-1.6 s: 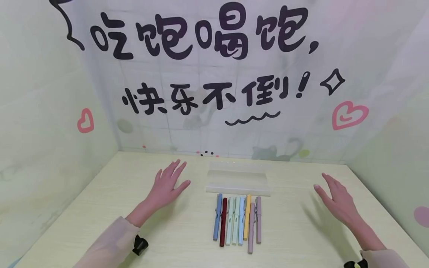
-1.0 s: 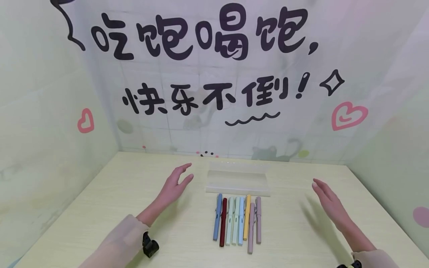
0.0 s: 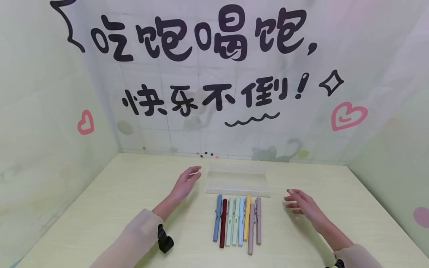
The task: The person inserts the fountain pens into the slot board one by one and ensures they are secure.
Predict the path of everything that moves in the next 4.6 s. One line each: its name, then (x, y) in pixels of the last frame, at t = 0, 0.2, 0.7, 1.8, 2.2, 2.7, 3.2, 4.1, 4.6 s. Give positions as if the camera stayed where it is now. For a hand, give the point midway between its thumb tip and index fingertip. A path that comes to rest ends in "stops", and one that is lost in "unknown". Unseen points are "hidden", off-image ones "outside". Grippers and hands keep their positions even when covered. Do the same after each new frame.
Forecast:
mauve fountain pen: (259, 220) (259, 220) (259, 220) (259, 220) (260, 222) (266, 222) (270, 211) (272, 183) (272, 171)
left hand: (195, 169) (197, 169) (200, 168) (204, 160) stops
right hand: (282, 190) (278, 192) (266, 198) (251, 201) (253, 204) (257, 200) (262, 188) (267, 164) (269, 155)

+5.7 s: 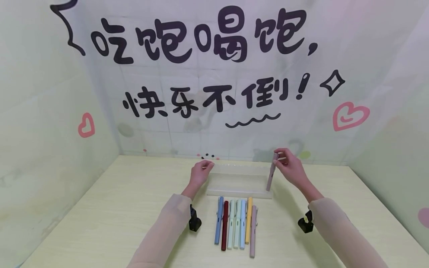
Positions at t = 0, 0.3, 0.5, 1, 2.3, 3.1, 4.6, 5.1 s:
right hand: (268, 157) (266, 158) (264, 159) (263, 159) (261, 158) (266, 156) (258, 183) (252, 202)

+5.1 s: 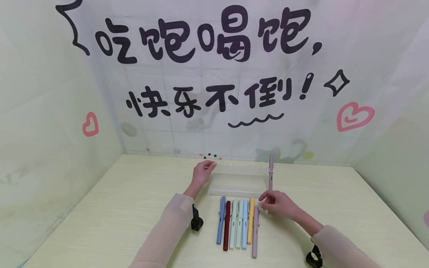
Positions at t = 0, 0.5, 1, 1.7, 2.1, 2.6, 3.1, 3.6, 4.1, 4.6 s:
mauve fountain pen: (255, 232) (255, 232) (258, 231) (259, 232) (258, 232) (265, 233) (270, 230) (271, 223) (270, 213) (269, 200)
right hand: (254, 203) (250, 208) (252, 209) (249, 210) (249, 210) (252, 209) (254, 205) (255, 199) (256, 188) (257, 178)

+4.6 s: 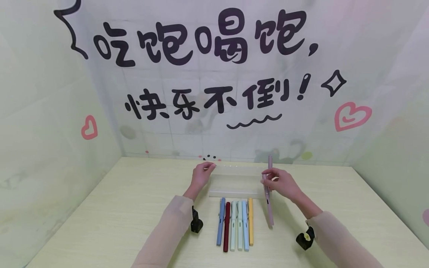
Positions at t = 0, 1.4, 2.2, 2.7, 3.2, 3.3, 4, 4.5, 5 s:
mauve fountain pen: (268, 200) (268, 173) (267, 172) stops
right hand: (256, 178) (260, 154) (261, 154) (259, 157) stops

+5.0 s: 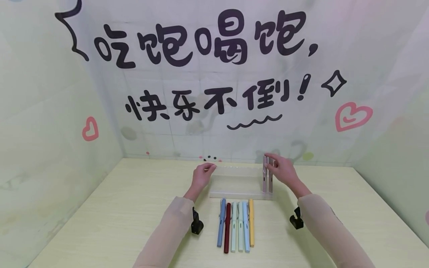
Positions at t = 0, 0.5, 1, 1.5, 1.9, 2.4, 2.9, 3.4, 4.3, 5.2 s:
right hand: (259, 159) (258, 159) (262, 158) (262, 165) (259, 173) (257, 181) (253, 191) (248, 200) (243, 205) (245, 207)

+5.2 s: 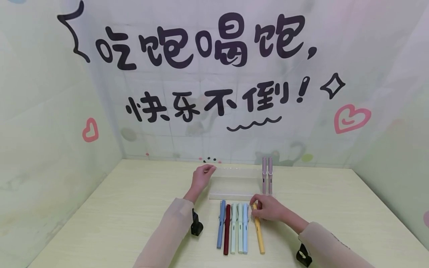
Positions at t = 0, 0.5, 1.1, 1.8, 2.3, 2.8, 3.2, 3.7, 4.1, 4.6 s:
yellow fountain pen: (258, 228) (258, 227) (258, 224) (256, 219) (258, 211) (259, 203) (260, 197) (262, 190) (262, 184) (262, 180)
right hand: (245, 208) (246, 206) (246, 202) (246, 196) (249, 188) (250, 182) (252, 176) (254, 170) (255, 165) (255, 162)

